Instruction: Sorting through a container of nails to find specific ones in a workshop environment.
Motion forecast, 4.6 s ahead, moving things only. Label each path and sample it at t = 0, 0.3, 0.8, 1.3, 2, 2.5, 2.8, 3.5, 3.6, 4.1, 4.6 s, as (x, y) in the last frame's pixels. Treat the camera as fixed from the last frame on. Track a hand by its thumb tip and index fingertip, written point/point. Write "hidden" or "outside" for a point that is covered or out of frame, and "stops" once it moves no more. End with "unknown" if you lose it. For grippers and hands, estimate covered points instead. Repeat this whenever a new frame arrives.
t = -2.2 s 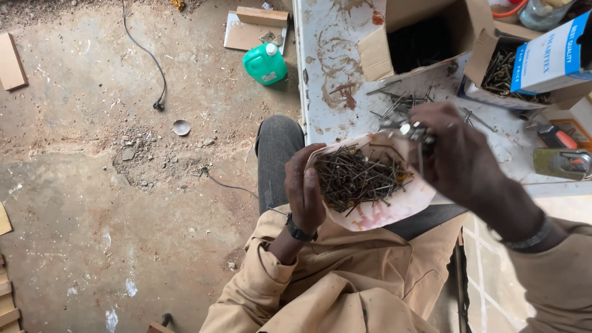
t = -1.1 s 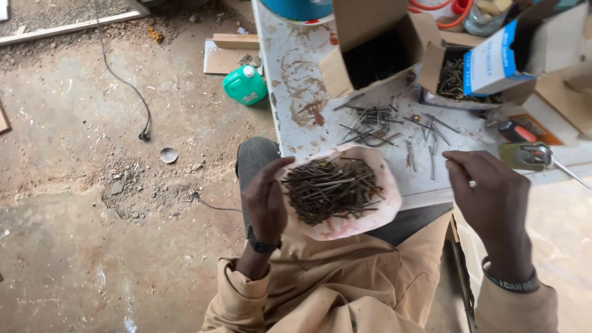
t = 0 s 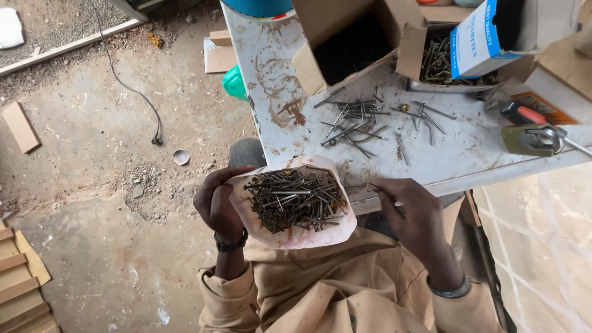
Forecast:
white plastic container of nails: (293, 202) (294, 201) (315, 207) (324, 211) (325, 214) (317, 214) stops
small bunch of steel nails: (429, 117) (429, 117) (429, 117) (429, 117) (423, 120) (338, 211) hidden hidden hidden hidden hidden
left hand: (233, 188)/(245, 170) (232, 189)/(245, 170) (251, 194)/(267, 176) (263, 193)/(278, 176) (261, 205)/(274, 183) (258, 216)/(255, 178) (259, 219)/(261, 181) (253, 158)/(260, 144) (282, 142)/(285, 136) (347, 136)/(335, 119) (336, 129)/(331, 131)
right hand: (379, 190)/(375, 179) (350, 184)/(348, 184) (364, 204)/(360, 206) (394, 180)/(395, 179) (430, 126)/(434, 128) (344, 213)/(345, 209) (408, 131)/(408, 115) (395, 157)/(401, 158) (357, 198)/(355, 195) (399, 176)/(402, 179) (398, 149)/(403, 150)

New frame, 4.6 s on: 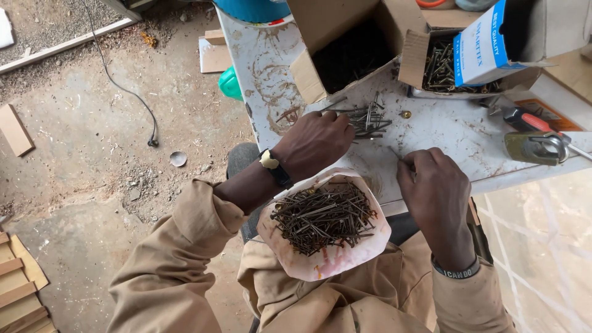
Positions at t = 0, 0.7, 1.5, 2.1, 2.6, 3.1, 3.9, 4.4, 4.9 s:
single long nail: (333, 104) (333, 104) (333, 104) (338, 100) hidden hidden (308, 126) (307, 129) (301, 127)
left hand: (339, 140)/(334, 142) (357, 137)/(344, 137) (327, 241)/(324, 237) (319, 114)/(321, 119) (320, 117)/(318, 123) (326, 119)/(321, 126) (301, 137)/(303, 139) (302, 138)/(304, 141) (296, 140)/(293, 142)
right hand: (403, 160)/(408, 161) (361, 230)/(363, 216) (383, 141)/(379, 131) (392, 151)/(397, 159) (393, 161)/(395, 163) (391, 126)/(388, 117) (411, 130)/(402, 112) (384, 95)/(387, 112) (402, 119)/(399, 99)

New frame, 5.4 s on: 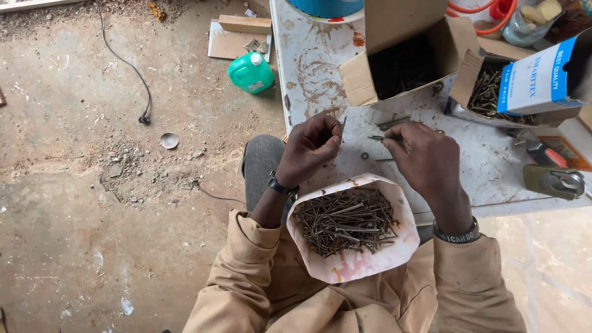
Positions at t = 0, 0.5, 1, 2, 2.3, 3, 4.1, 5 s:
right hand: (385, 138)/(388, 132) (423, 147)/(410, 149) (382, 226)/(381, 220) (434, 139)/(434, 128) (449, 142)/(447, 123) (458, 140)/(455, 142) (424, 139)/(425, 130) (411, 141)/(411, 132)

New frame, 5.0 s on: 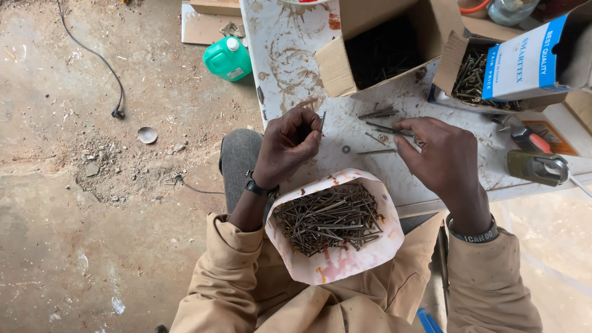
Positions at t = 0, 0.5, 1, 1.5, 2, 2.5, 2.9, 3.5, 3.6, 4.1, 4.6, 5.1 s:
handful of dark nails: (379, 113) (379, 113) (379, 113) (379, 113) (379, 113) (379, 113) (379, 113) (379, 113) (379, 113) (377, 111) (380, 109) (450, 135)
shiny steel nail: hidden hidden hidden hidden hidden (410, 129) (392, 146) stops
right hand: (396, 134)/(397, 124) (394, 187)/(391, 178) (397, 132)/(401, 128) (401, 128)/(406, 123) (399, 126)/(407, 138) (413, 137)/(413, 137) (464, 138)/(448, 130) (391, 114)/(391, 112) (391, 110)/(400, 121) (393, 111)/(404, 121) (394, 111)/(403, 114) (451, 142)/(443, 132)

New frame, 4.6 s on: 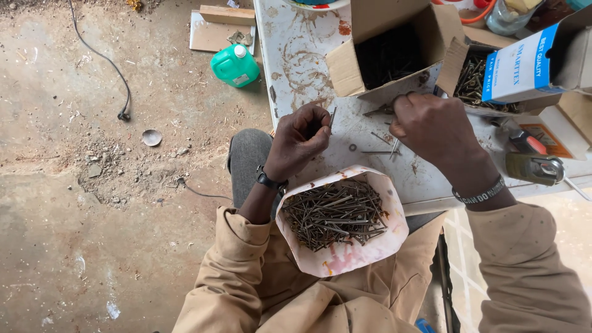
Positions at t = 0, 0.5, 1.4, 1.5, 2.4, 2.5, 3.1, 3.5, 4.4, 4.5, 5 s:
handful of dark nails: (385, 109) (452, 129) (415, 116) (416, 119) hidden hidden (402, 190) (399, 196) (396, 205) (400, 207) hidden
right hand: (398, 112)/(407, 114) (453, 136)/(446, 126) (423, 119)/(412, 99) (417, 131)/(411, 102) (409, 182)/(403, 183) (394, 203)/(385, 199) (407, 195)/(383, 167) (406, 191)/(401, 185) (405, 205)/(405, 199) (407, 206)/(409, 201) (445, 150)/(440, 147)

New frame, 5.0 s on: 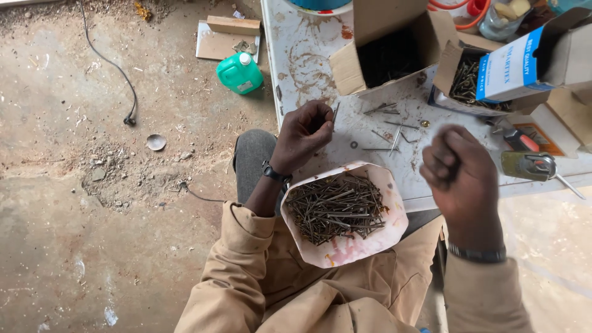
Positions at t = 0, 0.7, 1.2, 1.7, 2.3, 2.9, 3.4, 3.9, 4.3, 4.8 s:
right hand: (443, 139)/(438, 137) (402, 102)/(401, 103) (532, 55)/(538, 53) (574, 5)/(569, 19) (550, 48)/(545, 29) outside/(553, 29) (586, 47)/(550, 42) (451, 129)/(453, 130) (380, 146)/(385, 144) (432, 124)/(432, 107)

